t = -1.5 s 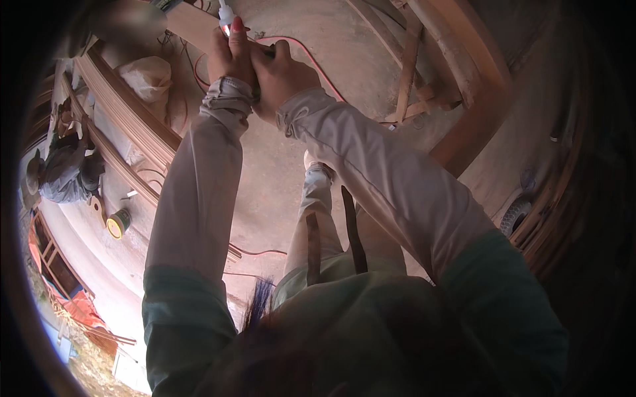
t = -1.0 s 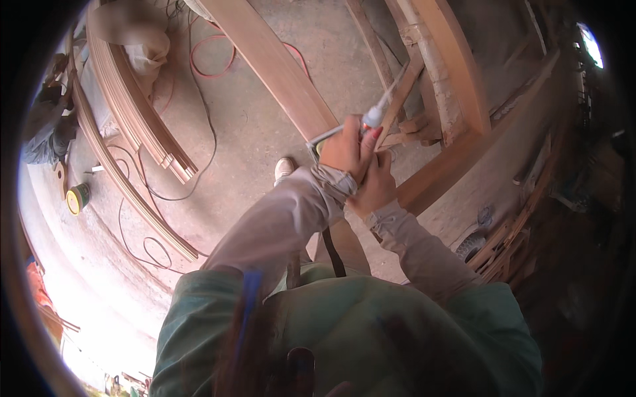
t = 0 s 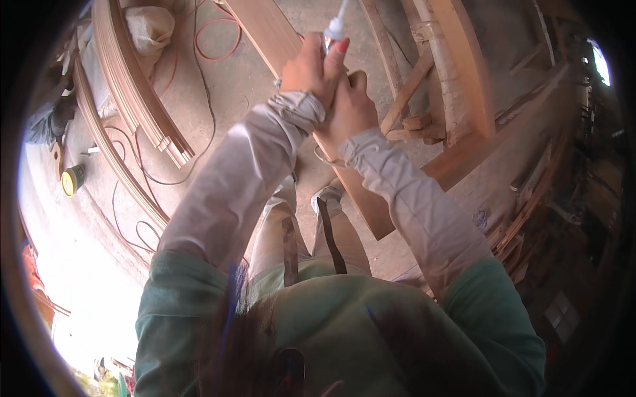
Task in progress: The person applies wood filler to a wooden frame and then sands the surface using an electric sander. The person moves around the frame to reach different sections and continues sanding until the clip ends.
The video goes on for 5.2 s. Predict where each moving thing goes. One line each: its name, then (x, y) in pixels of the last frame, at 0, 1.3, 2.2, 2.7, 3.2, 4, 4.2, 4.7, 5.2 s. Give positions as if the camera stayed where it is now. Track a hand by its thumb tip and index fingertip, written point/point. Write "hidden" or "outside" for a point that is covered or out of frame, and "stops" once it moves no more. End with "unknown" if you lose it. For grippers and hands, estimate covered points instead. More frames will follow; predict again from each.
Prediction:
small white glue bottle with long nozzle: (334, 36) (404, 115) (415, 177) (418, 205) (328, 78) (403, 225) (371, 182) (402, 216) (370, 170)
green corded electric sander: hidden (357, 142) (315, 82) (378, 203) (352, 125) (387, 220) (382, 199) (398, 232) (383, 193)
left hand: (345, 45)/(326, 50) (408, 127)/(392, 118) (334, 11)/(327, 14) (415, 213)/(409, 196) (346, 92)/(331, 94) (402, 230)/(399, 219) (383, 193)/(372, 181) (405, 225)/(399, 215) (380, 186)/(365, 175)
right hand: (315, 114)/(332, 67) (362, 168)/(389, 131) (313, 72)/(325, 35) (374, 228)/(400, 200) (320, 137)/(324, 108) (370, 247)/(391, 225) (356, 217)/(362, 195) (371, 244)/(392, 220) (358, 207)/(363, 184)

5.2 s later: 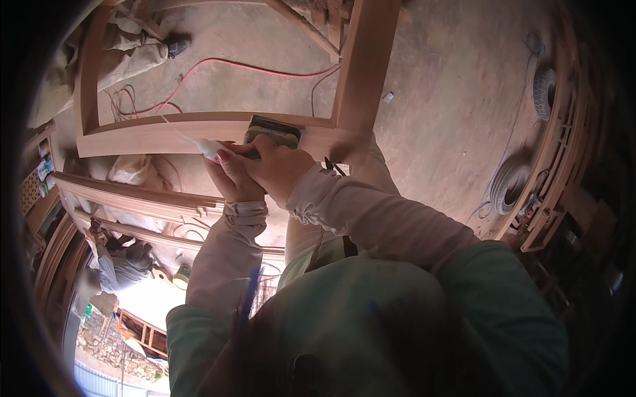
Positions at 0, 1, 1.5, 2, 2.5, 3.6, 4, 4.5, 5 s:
small white glue bottle with long nozzle: (212, 150) (309, 166) (289, 169) (169, 141) (264, 130) (174, 105) (150, 116) (108, 168) (112, 159)
green corded electric sander: (271, 137) (340, 155) (316, 153) (226, 126) (255, 147) (194, 144) (175, 119) (302, 96) (212, 99)
left hand: (222, 155)/(234, 146) (312, 173)/(315, 164) (292, 175)/(297, 163) (177, 144)/(190, 136) (271, 139)/(261, 127) (177, 114)/(182, 112) (152, 120)/(161, 115) (108, 163)/(116, 151) (115, 152)/(122, 153)
right hand: (257, 174)/(231, 158) (328, 193)/(316, 180) (306, 194)/(290, 179) (222, 165)/(189, 147) (287, 168)/(267, 143) (224, 156)/(201, 112) (199, 151)/(172, 122) (316, 92)/(296, 63) (210, 87)/(209, 74)

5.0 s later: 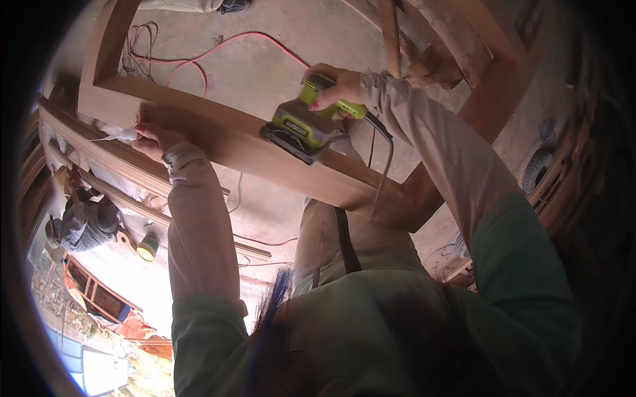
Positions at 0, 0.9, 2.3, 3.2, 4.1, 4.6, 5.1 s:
small white glue bottle with long nozzle: (129, 135) (124, 141) (114, 140) (116, 136) (122, 131) stops
green corded electric sander: (306, 121) (368, 153) (349, 146) (389, 159) (396, 164) (396, 164) (399, 168)
left hand: (137, 129)/(142, 128) (135, 130)/(134, 130) (140, 136)/(128, 124) (135, 130)/(135, 124) (136, 125)/(137, 129) stops
right hand: (314, 110)/(305, 85) (375, 143)/(370, 114) (365, 140)/(359, 109) (394, 150)/(399, 129) (398, 150)/(409, 132) (400, 154)/(413, 133) (403, 158)/(417, 136)

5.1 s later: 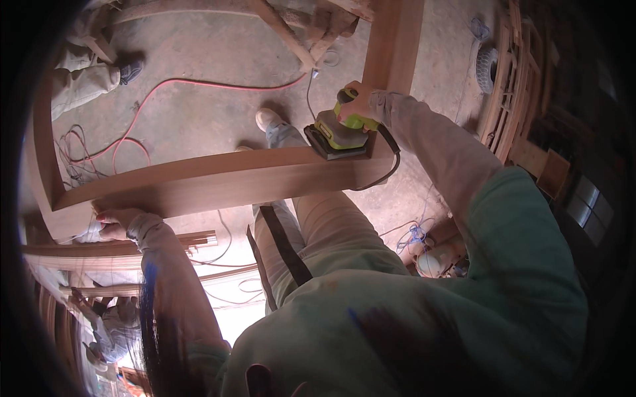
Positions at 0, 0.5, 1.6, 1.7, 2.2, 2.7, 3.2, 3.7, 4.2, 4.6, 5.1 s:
right hand: (337, 118)/(344, 92) (339, 119)/(346, 93) (326, 115)/(332, 92) (327, 114)/(332, 92) (325, 114)/(332, 90) (330, 119)/(335, 90) (329, 117)/(338, 90) (332, 116)/(340, 91) (332, 118)/(341, 90) (335, 118)/(343, 90) (343, 122)/(348, 95)

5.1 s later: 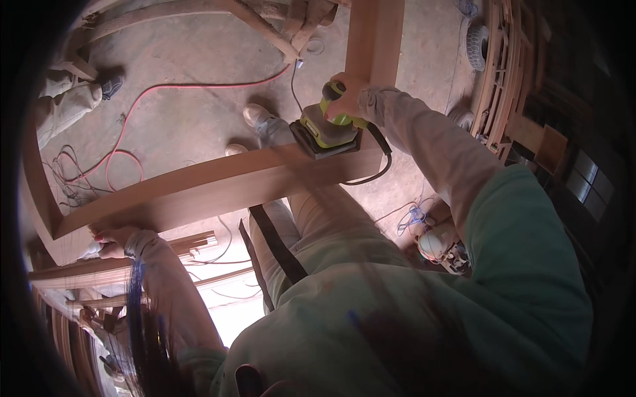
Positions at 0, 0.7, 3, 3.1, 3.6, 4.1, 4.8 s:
small white glue bottle with long nozzle: (94, 247) (96, 247) (92, 256) (91, 256) (91, 264) (89, 274) (92, 278)
green corded electric sander: (328, 124) (321, 121) (411, 42) (413, 39) (402, 91) (404, 74) (406, 49)
left hand: (99, 235)/(94, 240) (103, 233)/(102, 239) (94, 239)/(94, 245) (93, 238)/(94, 245) (94, 243)/(93, 249) (96, 248)/(93, 253) (99, 251)/(94, 256)
right hand: (327, 115)/(331, 85) (332, 116)/(336, 80) (415, 52)/(437, 29) (419, 44)/(441, 23) (409, 109)/(430, 82) (412, 90)/(436, 63) (414, 60)/(439, 34)

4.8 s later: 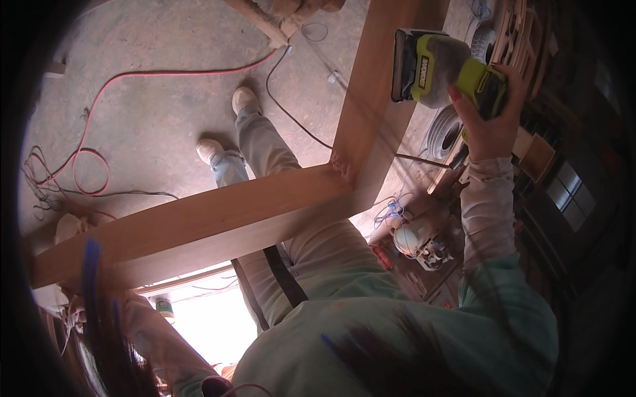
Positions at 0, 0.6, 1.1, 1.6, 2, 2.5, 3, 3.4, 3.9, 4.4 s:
small white glue bottle with long nozzle: (73, 318) (75, 303) (80, 284) (145, 321) (135, 317) (150, 279) (294, 224) (330, 120) outside outside
green corded electric sander: (443, 72) (440, 68) (430, 51) (366, 192) (411, 208) (460, 179) (484, 141) (504, 133) (517, 87) (525, 48)
left hand: (73, 289)/(70, 291) (73, 290)/(66, 281) (82, 284)/(80, 268) (149, 323)/(139, 312) (140, 318)/(127, 306) (157, 270)/(143, 266) (319, 205)/(275, 194) (365, 103)/(325, 84) outside outside
right hand: (451, 91)/(491, 66) (450, 79)/(488, 56) (439, 58)/(467, 32) (380, 199)/(403, 168) (414, 214)/(451, 196) (457, 188)/(486, 174) (483, 150)/(501, 139) (502, 140)/(522, 130) (516, 102)/(537, 84) (527, 68)/(543, 44)

